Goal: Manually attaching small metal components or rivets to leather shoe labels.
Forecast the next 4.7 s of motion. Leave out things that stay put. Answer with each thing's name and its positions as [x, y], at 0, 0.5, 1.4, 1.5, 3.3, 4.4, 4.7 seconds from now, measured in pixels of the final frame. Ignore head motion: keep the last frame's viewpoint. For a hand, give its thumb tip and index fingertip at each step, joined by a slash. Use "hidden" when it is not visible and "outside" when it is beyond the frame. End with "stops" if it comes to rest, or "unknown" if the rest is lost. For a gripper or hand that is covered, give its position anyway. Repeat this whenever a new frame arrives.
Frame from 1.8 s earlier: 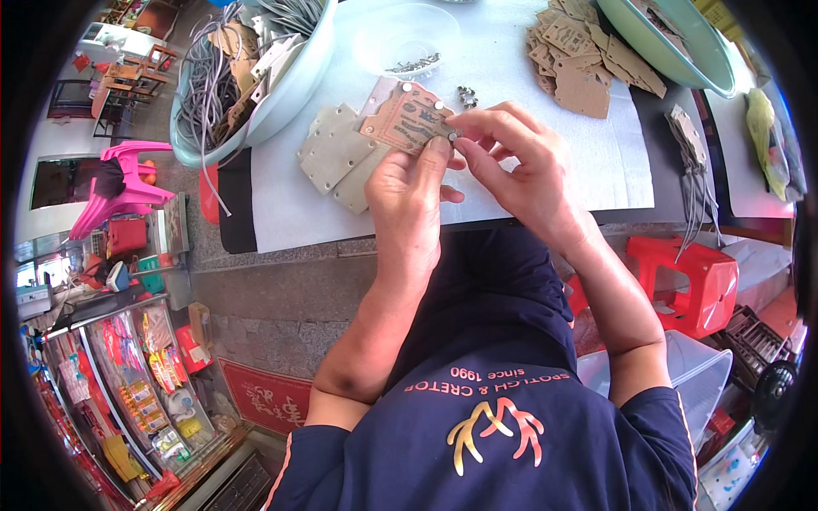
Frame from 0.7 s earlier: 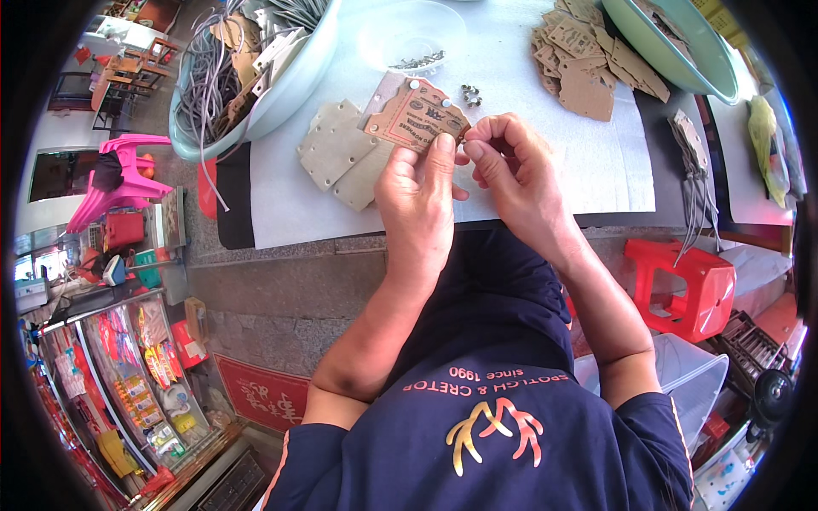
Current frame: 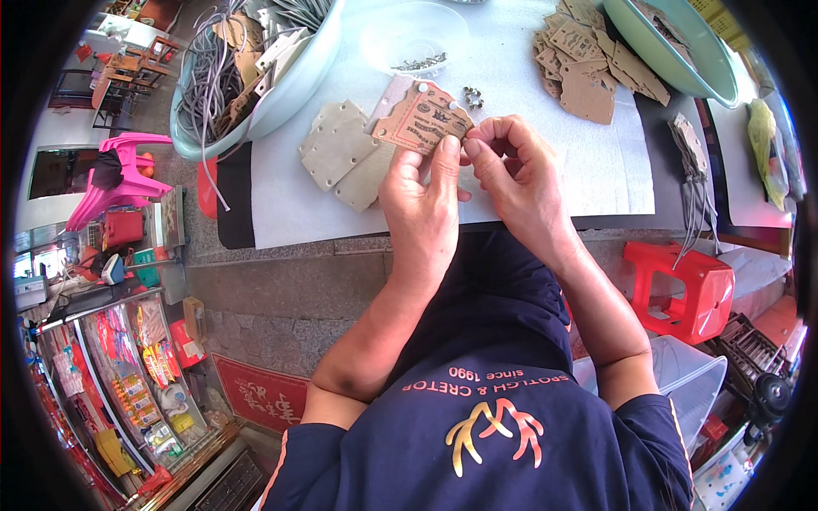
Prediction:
brown leather label with riveted grey backing: [421, 119] [420, 121] [423, 133] [422, 132] [431, 129] stops
left hand: [448, 138]/[455, 137] [450, 142]/[456, 135] [452, 154]/[460, 141] [451, 154]/[460, 142] [463, 151]/[466, 135] [460, 152]/[466, 134] [468, 153]/[464, 125]

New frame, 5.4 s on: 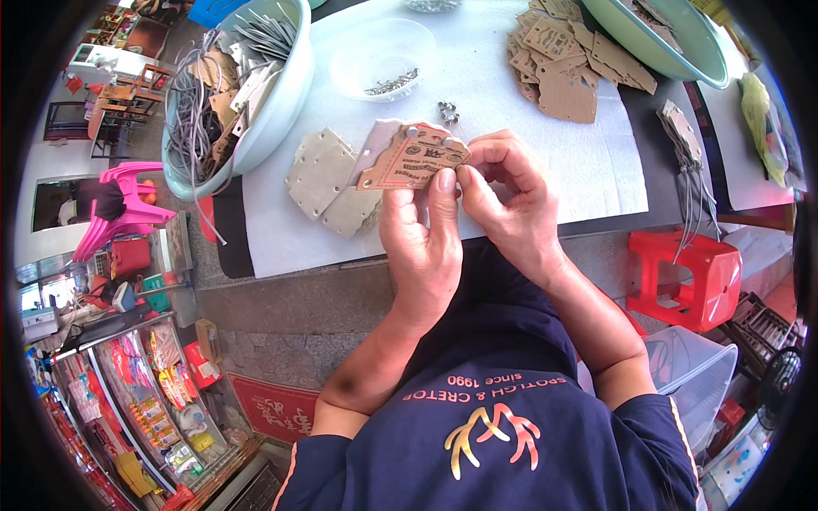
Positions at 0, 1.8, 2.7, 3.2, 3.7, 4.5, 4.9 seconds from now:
brown leather label with riveted grey backing: [412, 157] [418, 147] [415, 140] [528, 48] hidden hidden hidden
brown printed leather label: hidden hidden hidden hidden [606, 49] [621, 30] [459, 147]
left hand: [444, 180]/[437, 151] [409, 166]/[446, 157] [458, 181]/[463, 171] [457, 196]/[461, 175] [466, 206]/[473, 187] [464, 203]/[474, 191] [427, 195]/[434, 166]
right hand: [458, 176]/[464, 164] [484, 138]/[452, 153] [477, 159]/[469, 159] [576, 86]/[561, 84] [618, 48]/[616, 41] [646, 45]/[649, 39] [511, 128]/[499, 140]

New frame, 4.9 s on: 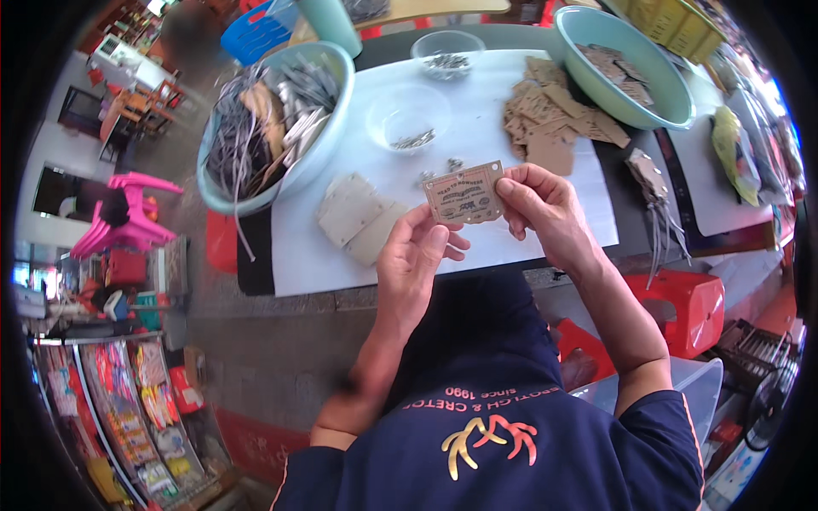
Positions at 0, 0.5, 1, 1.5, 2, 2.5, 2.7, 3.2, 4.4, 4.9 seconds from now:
brown printed leather label: [465, 195] [346, 287] [337, 294] [352, 263] [401, 240] [416, 234] [426, 235] [451, 218] [457, 194] [448, 203]
grey perforated backing piece: [349, 208] [349, 208] [345, 213] [372, 218] [417, 204] [435, 200] [422, 217] [431, 215] [428, 193] [437, 178]
left hand: [440, 231]/[445, 209] [333, 294]/[348, 277] [325, 300]/[335, 284] [337, 270]/[349, 249] [384, 244]/[393, 223] [418, 234]/[420, 220] [430, 238]/[431, 230] [412, 235]/[418, 230] [428, 236]/[426, 207] [423, 232]/[426, 208]
right hand: [505, 181]/[496, 190] [404, 265]/[399, 257] [368, 209]/[352, 184] [399, 218]/[398, 217] [453, 225]/[441, 227] [444, 231]/[443, 203] [443, 226]/[438, 201] [478, 201]/[478, 196] [458, 214]/[453, 248] [456, 221]/[462, 271]

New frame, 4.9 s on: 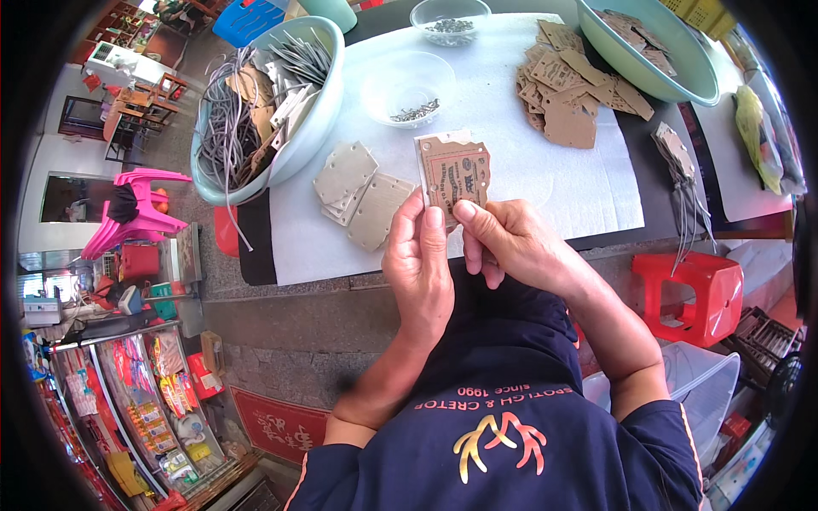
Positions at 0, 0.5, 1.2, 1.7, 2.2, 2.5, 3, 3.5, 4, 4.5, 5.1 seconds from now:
brown printed leather label: [456, 179] [473, 188] [477, 198] [480, 206] [482, 203] [480, 206] [477, 230] [484, 210] [485, 201] stops
grey perforated backing piece: [442, 151] [465, 175] [476, 217] [476, 184] [481, 174] [480, 176] [497, 262] [476, 231] [444, 201] [438, 196] [435, 188]
left hand: [428, 213]/[431, 184] [446, 213]/[457, 187] [445, 228]/[426, 223] [445, 217]/[430, 182] [451, 206]/[449, 172] [445, 205]/[444, 168] [448, 198]/[449, 166] [459, 219]/[459, 198] [461, 215]/[465, 194] [451, 204]/[461, 219] [437, 201]/[456, 215]
right hand: [465, 199]/[474, 254] [500, 171]/[511, 167] [520, 219]/[510, 203] [506, 189]/[498, 201] [512, 181]/[498, 200] [511, 184]/[498, 197] [489, 223]/[481, 220] [504, 192]/[491, 177] [507, 191]/[487, 192] [501, 204]/[495, 163] [495, 207]/[496, 160]

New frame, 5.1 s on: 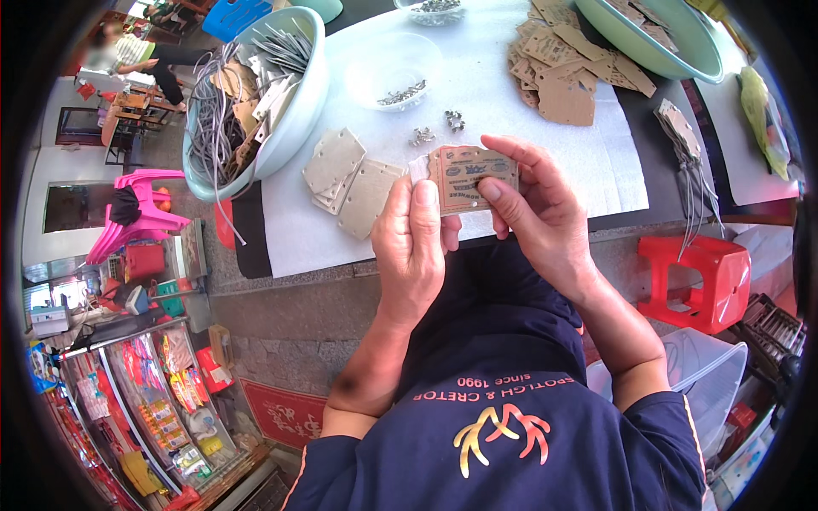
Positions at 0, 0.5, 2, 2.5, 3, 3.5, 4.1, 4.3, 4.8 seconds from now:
brown printed leather label: [473, 179] [470, 184] [485, 201] [477, 189] [468, 197] [472, 223] [413, 230] stops
grey perforated backing piece: [421, 171] [418, 179] [447, 195] [427, 177] [420, 177] [430, 222] [370, 227] stops
left hand: [422, 185]/[445, 199] [433, 183]/[446, 174] [422, 203]/[455, 213] [413, 186]/[446, 186] [407, 189]/[439, 185] [440, 226]/[437, 204] [381, 229]/[375, 213] stops
right hand: [485, 189]/[485, 140] [483, 196]/[482, 147] [508, 208]/[502, 164] [489, 203]/[489, 156] [477, 208]/[474, 164] [482, 233]/[480, 194] [463, 139]/[468, 133] [447, 135]/[451, 128] [447, 132]/[450, 124]

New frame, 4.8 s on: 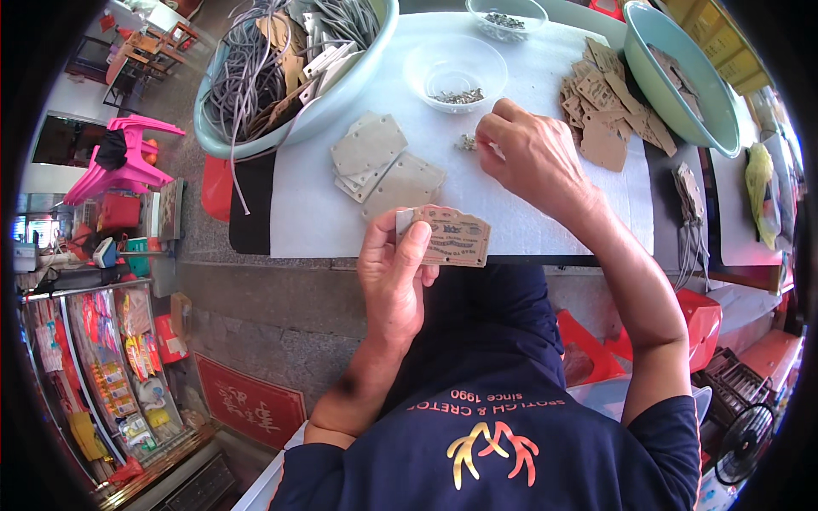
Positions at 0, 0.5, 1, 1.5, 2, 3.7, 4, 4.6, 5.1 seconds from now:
brown printed leather label: [451, 238] [499, 250] [522, 266] [530, 277] [525, 268] [522, 242] [519, 239] [519, 230] [508, 215]
grey perforated backing piece: [405, 224] [456, 226] [486, 238] [501, 246] [496, 239] [480, 212] [477, 207] [479, 201] [480, 179]
small metal rivet: hidden [488, 199] [506, 220] [519, 232] [528, 232] hidden hidden hidden hidden
left hand: [419, 228]/[416, 210] [474, 230]/[469, 209] [504, 246]/[492, 218] [518, 260]/[510, 232] [514, 252]/[503, 222] [506, 221]/[490, 200] [502, 215]/[488, 199] [497, 208]/[482, 192] [512, 213]/[485, 167]
right hand: [491, 145]/[495, 138] [495, 197]/[498, 197] [517, 223]/[518, 224] [529, 241]/[529, 242] [538, 238]/[528, 235] [521, 210]/[507, 206] [518, 207]/[506, 198] [520, 199]/[507, 194] [521, 191]/[507, 185]

